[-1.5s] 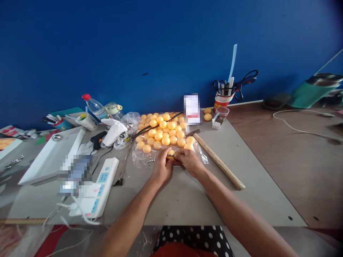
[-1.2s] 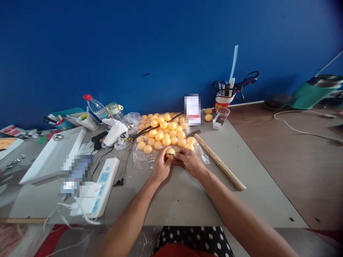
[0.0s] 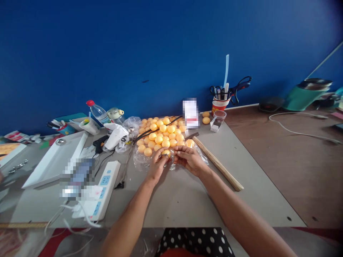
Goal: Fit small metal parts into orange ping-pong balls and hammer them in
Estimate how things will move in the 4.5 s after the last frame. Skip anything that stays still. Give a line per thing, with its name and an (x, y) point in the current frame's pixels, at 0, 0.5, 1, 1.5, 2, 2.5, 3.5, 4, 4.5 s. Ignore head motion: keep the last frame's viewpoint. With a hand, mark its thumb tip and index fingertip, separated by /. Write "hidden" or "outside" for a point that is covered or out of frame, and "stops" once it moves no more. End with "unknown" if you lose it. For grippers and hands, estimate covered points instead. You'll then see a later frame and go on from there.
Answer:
wooden-handled hammer: (215, 161) (214, 158) (209, 149) (188, 152) (183, 156) (182, 155) (180, 157) stops
right hand: (176, 152)/(175, 149) (201, 140)/(199, 137) (205, 144)/(203, 143) (185, 151)/(189, 158) (183, 153)/(187, 160) (182, 154)/(186, 160) (180, 156)/(183, 162) stops

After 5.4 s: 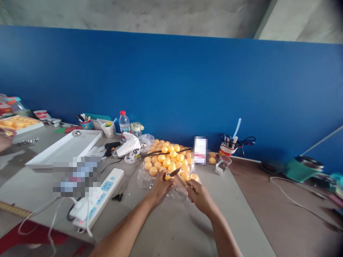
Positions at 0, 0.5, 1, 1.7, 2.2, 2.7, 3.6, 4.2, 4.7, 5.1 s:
left hand: (175, 178)/(171, 173) (175, 178)/(173, 174) (175, 181)/(173, 173) (174, 182)/(173, 174) (175, 181)/(173, 174) (175, 179)/(172, 173) (175, 180)/(172, 174) (171, 172)/(171, 172) unknown

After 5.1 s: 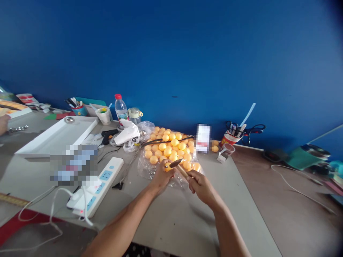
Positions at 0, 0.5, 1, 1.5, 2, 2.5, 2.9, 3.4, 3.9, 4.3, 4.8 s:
wooden-handled hammer: (188, 178) (188, 177) (189, 177) (190, 178) (190, 176) (190, 177) (192, 178) (193, 176) (191, 178) (196, 175) (222, 181)
right hand: (188, 177)/(191, 184) (187, 177)/(190, 184) (188, 176)/(192, 185) (188, 176)/(192, 186) (188, 176)/(192, 183) (189, 176)/(191, 183) (189, 177)/(191, 184) (190, 175)/(192, 182) (189, 177)/(191, 183) (192, 173)/(191, 179) (212, 168)/(211, 167)

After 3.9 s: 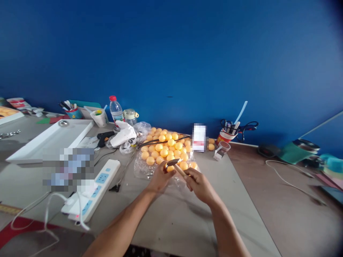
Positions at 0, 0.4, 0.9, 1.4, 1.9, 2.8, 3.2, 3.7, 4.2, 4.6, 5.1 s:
orange ping-pong ball with metal fitting: (170, 168) (169, 167) (165, 165) (164, 165) (164, 164) (165, 164) stops
wooden-handled hammer: (185, 177) (189, 174) (216, 178) (218, 184) (219, 191) stops
smartphone with lit white screen: (199, 138) (199, 138) (199, 138) (199, 138) (199, 138) (198, 135) (197, 137) (202, 143) (202, 146) (200, 147) (199, 148)
left hand: (176, 170)/(173, 165) (176, 169)/(172, 165) (171, 167)/(168, 161) (170, 163)/(169, 162) (170, 163)/(169, 163) (170, 162)/(169, 162) (170, 163)/(169, 162) stops
right hand: (186, 176)/(188, 182) (188, 172)/(188, 178) (208, 167)/(207, 165) (209, 171)/(208, 170) (209, 168)/(214, 165) (191, 137)/(210, 132) (195, 141)/(207, 129) (206, 152)/(206, 134) (209, 154)/(200, 137) (207, 155)/(199, 137) (206, 155)/(196, 138)

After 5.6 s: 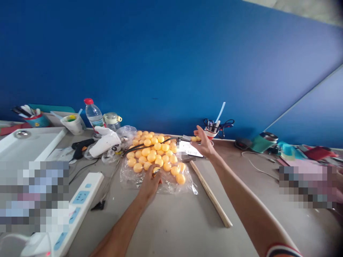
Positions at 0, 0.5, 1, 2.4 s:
orange ping-pong ball with metal fitting: (156, 171) (160, 172) (163, 175) (166, 174)
left hand: (162, 170)/(160, 167) (166, 175)/(162, 167) (165, 181)/(164, 168) (168, 178)/(167, 168)
right hand: (191, 143)/(195, 127) (175, 178)/(172, 168) (164, 180)/(162, 171) (170, 176)/(165, 172)

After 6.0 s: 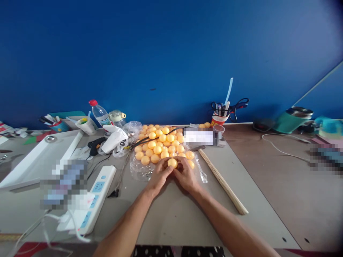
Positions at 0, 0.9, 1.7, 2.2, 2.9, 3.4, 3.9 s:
orange ping-pong ball with metal fitting: (172, 163) (171, 162) (171, 162) (169, 160) (162, 162) (156, 161) (157, 160)
left hand: (172, 165)/(173, 159) (167, 162)/(172, 157) (167, 159)/(174, 158) (167, 159)/(173, 160) (166, 163)/(164, 157) (158, 156)/(159, 158) (153, 153)/(159, 157)
right hand: (171, 168)/(172, 160) (176, 164)/(174, 159) (174, 166)/(169, 158) (174, 165)/(174, 158) (173, 169)/(171, 162) (173, 172)/(167, 174) (175, 168)/(174, 173)

